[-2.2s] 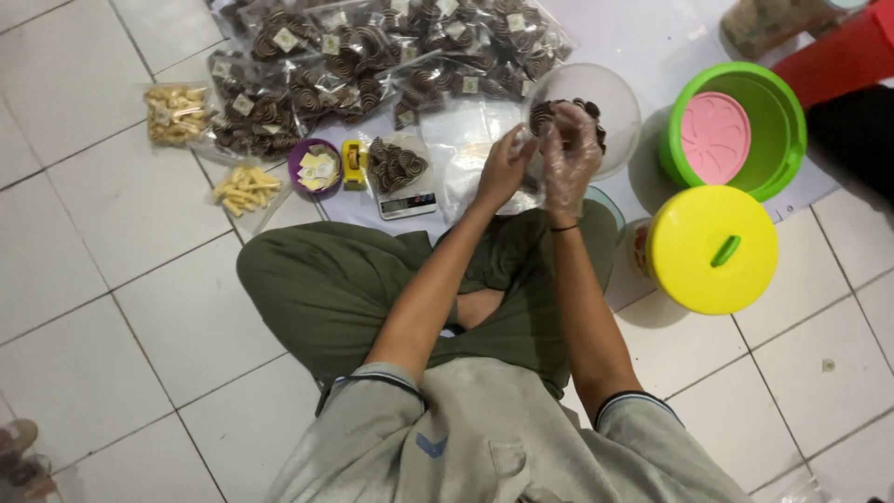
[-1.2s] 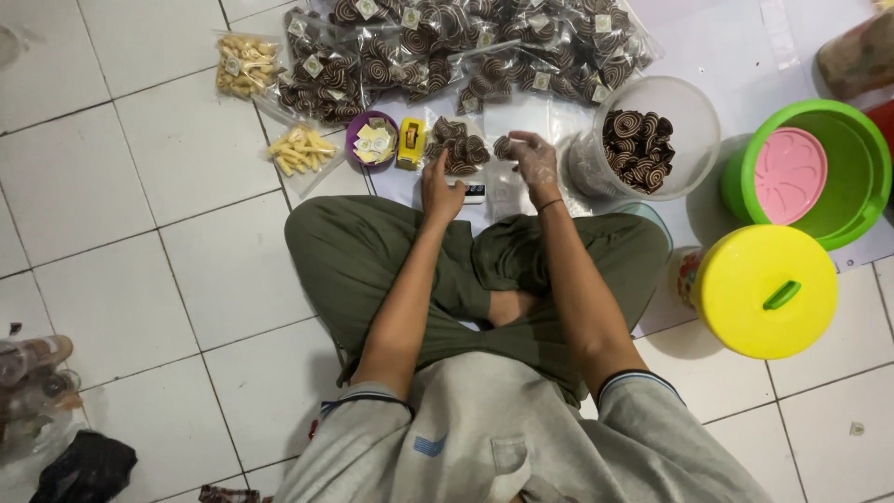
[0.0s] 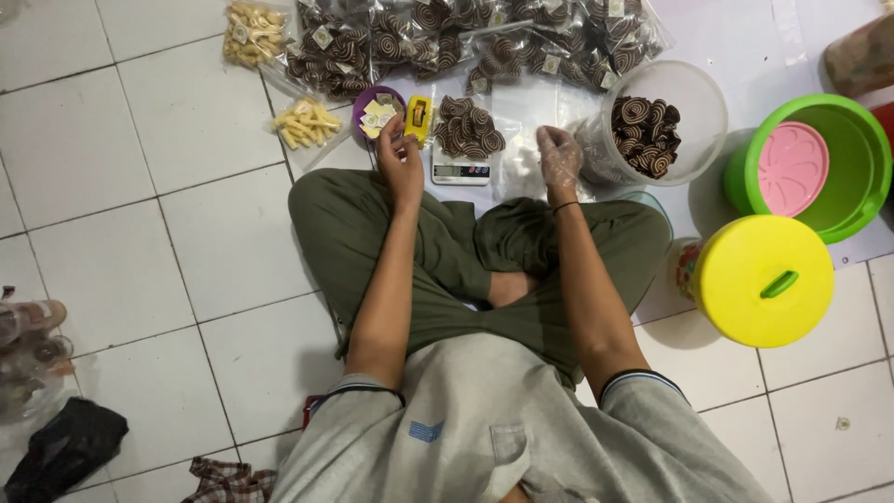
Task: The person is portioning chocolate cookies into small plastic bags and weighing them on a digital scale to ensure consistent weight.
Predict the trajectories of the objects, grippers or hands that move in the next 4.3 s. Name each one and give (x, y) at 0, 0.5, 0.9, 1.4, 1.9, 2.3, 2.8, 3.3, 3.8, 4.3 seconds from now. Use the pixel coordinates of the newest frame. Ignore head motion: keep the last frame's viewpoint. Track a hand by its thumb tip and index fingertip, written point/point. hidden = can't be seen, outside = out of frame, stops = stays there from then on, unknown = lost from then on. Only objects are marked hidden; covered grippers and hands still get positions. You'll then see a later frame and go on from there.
small clear plastic bag of chocolate cookies: (468, 129) (476, 119) (479, 100) (465, 117) (466, 125) stops
left hand: (411, 141)/(401, 114) (419, 145)/(412, 123) (476, 161)/(467, 126) (471, 154)/(457, 120) (413, 112)/(406, 92) (404, 122)/(396, 99) (417, 126)/(413, 106) stops
right hand: (539, 128)/(545, 129) (501, 101)/(499, 98) (488, 75)/(491, 84) (503, 113)/(502, 105) (555, 100)/(559, 95) (561, 106)/(563, 101) (534, 124)/(551, 103) (519, 147)/(519, 141) (533, 165)/(538, 130) (538, 162)/(542, 131)

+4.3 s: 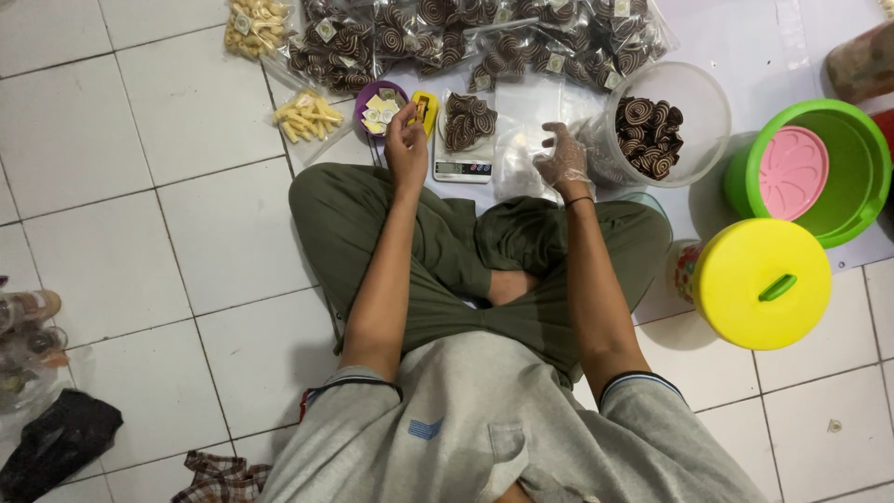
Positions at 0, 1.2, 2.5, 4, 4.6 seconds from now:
small clear plastic bag of chocolate cookies: (468, 122) (476, 98) (501, 105) (544, 135) (538, 129)
small square paper label: hidden hidden hidden (513, 111) (538, 132)
left hand: (418, 125)/(414, 102) (389, 99)/(392, 96) (513, 72)/(512, 65) (526, 134)/(528, 122) (538, 136)/(525, 124)
right hand: (539, 159)/(544, 128) (502, 80)/(495, 78) (548, 84)/(538, 80) (586, 97)/(529, 95) (585, 109)/(555, 98)

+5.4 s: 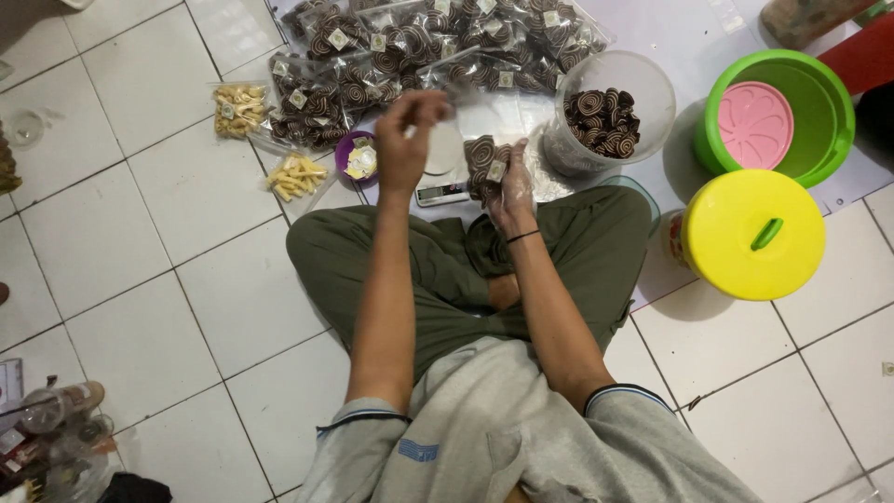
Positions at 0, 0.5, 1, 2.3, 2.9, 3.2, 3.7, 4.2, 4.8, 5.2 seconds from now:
small clear plastic bag of chocolate cookies: (486, 158) (478, 161) (469, 172) (475, 167) (465, 175) (466, 179) (467, 174) (473, 158) stops
small square paper label: (496, 170) (480, 173) (472, 188) hidden hidden hidden hidden hidden hidden hidden
left hand: (437, 103)/(445, 102) (454, 137)/(463, 132) (442, 142)/(462, 139) (432, 133)/(446, 133) (434, 126)/(442, 121) (436, 136)/(440, 134) (431, 120)/(432, 117) (442, 125)/(443, 118) (427, 125)/(439, 121) (440, 117)/(432, 111)
right hand: (527, 141)/(499, 152) (523, 143)/(528, 132) (519, 127)/(505, 120) (509, 126)/(502, 125) (501, 126)/(495, 120) (505, 128)/(491, 122) (505, 116)/(499, 109) (509, 118)/(499, 115) (520, 115)/(506, 107) (503, 109)/(502, 102)

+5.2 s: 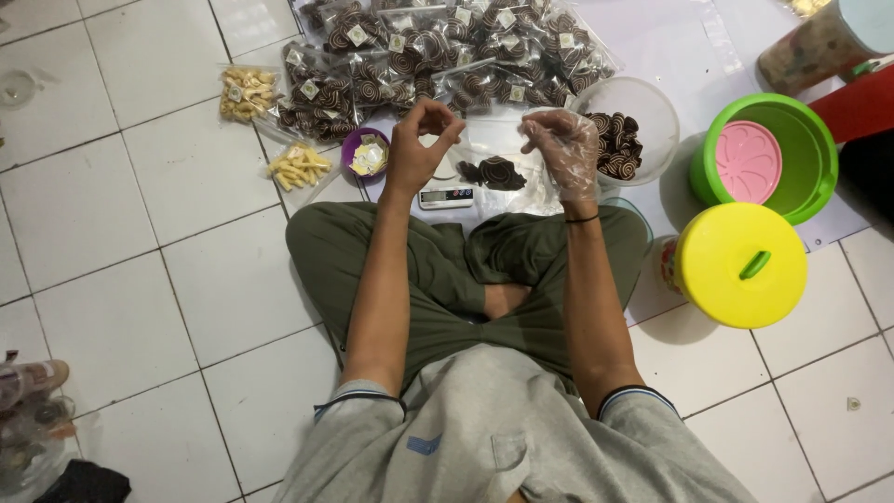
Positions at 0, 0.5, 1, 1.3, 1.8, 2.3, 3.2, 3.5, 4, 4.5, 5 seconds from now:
small clear plastic bag of chocolate cookies: (493, 166) (487, 173) (487, 180) (487, 167) (478, 176) (479, 169) (479, 164) (479, 164) (486, 156) stops
left hand: (463, 123)/(455, 117) (485, 132)/(486, 135) (483, 158)/(486, 150) (475, 149)/(477, 141) (463, 140)/(471, 138) (459, 138)/(467, 135) (458, 139)/(463, 136) (462, 137)/(464, 129) (459, 130)/(457, 128) (463, 140)/(463, 131) (458, 129)/(460, 126)
right hand: (525, 121)/(524, 114) (515, 130)/(515, 118) (514, 142)/(509, 145) (518, 137)/(514, 139) (517, 139)/(513, 133) (509, 141)/(508, 134) (518, 144)/(514, 137) (511, 143)/(513, 131) (521, 128)/(513, 126) stops

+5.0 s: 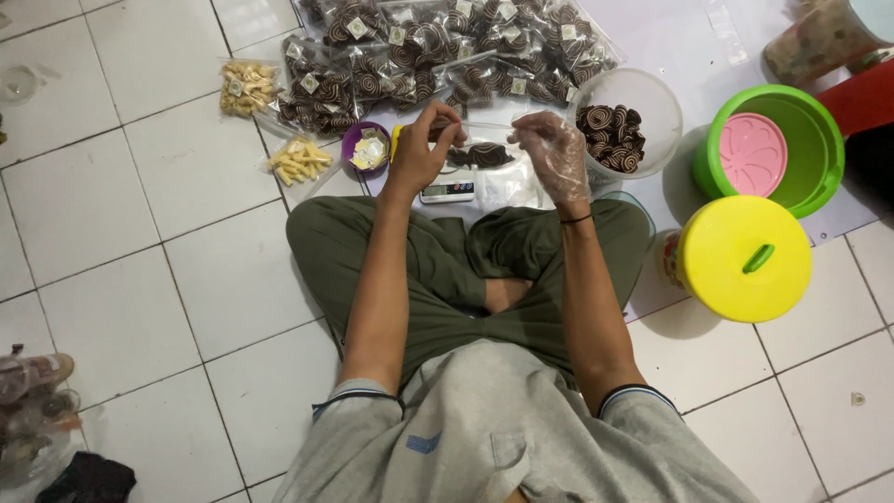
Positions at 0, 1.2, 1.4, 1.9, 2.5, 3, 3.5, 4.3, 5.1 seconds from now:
small clear plastic bag of chocolate cookies: (482, 152) (485, 160) (487, 154) (484, 164) (485, 170) (497, 163) (495, 175) (498, 177) (495, 153)
left hand: (456, 127)/(459, 123) (479, 131)/(481, 128) (483, 130)/(485, 129) (481, 142)/(480, 136) (485, 147)/(478, 147) (483, 144)/(476, 144) (491, 156)/(487, 155) (438, 141)/(434, 138) (383, 153)/(383, 150)
right hand: (518, 131)/(512, 123) (511, 131)/(516, 109) (504, 127)/(505, 112) (495, 126)/(503, 126) (493, 136)/(494, 136) (501, 141)/(498, 143) (501, 148)/(502, 151) (517, 147)/(512, 148) (527, 131)/(520, 133)

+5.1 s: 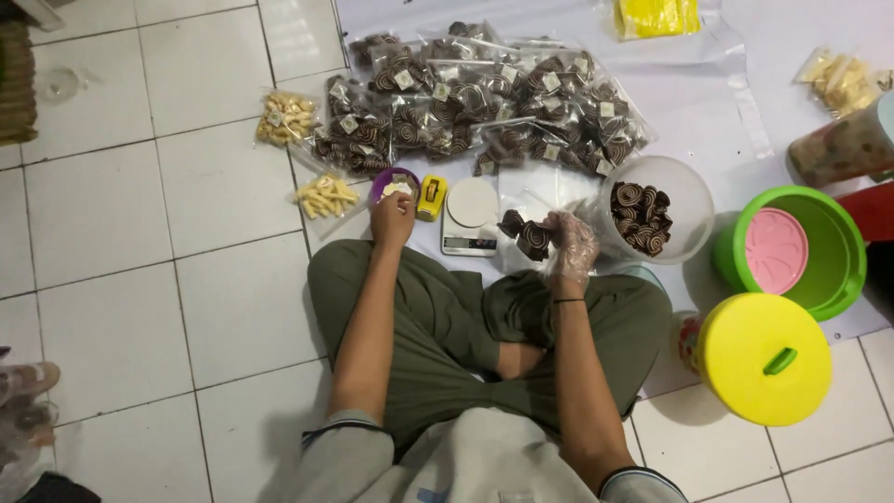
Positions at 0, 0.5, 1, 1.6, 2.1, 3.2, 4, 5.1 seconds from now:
small yellow tape dispenser: (432, 197) (432, 197) (432, 197) (432, 197) (427, 185) (440, 180) stops
left hand: (410, 206)/(410, 203) (432, 200)/(429, 198) (427, 209)/(421, 201) (424, 209)/(418, 203) (434, 209)/(426, 201) (433, 196)/(430, 192) (434, 196)/(432, 198) (440, 203)/(435, 204)

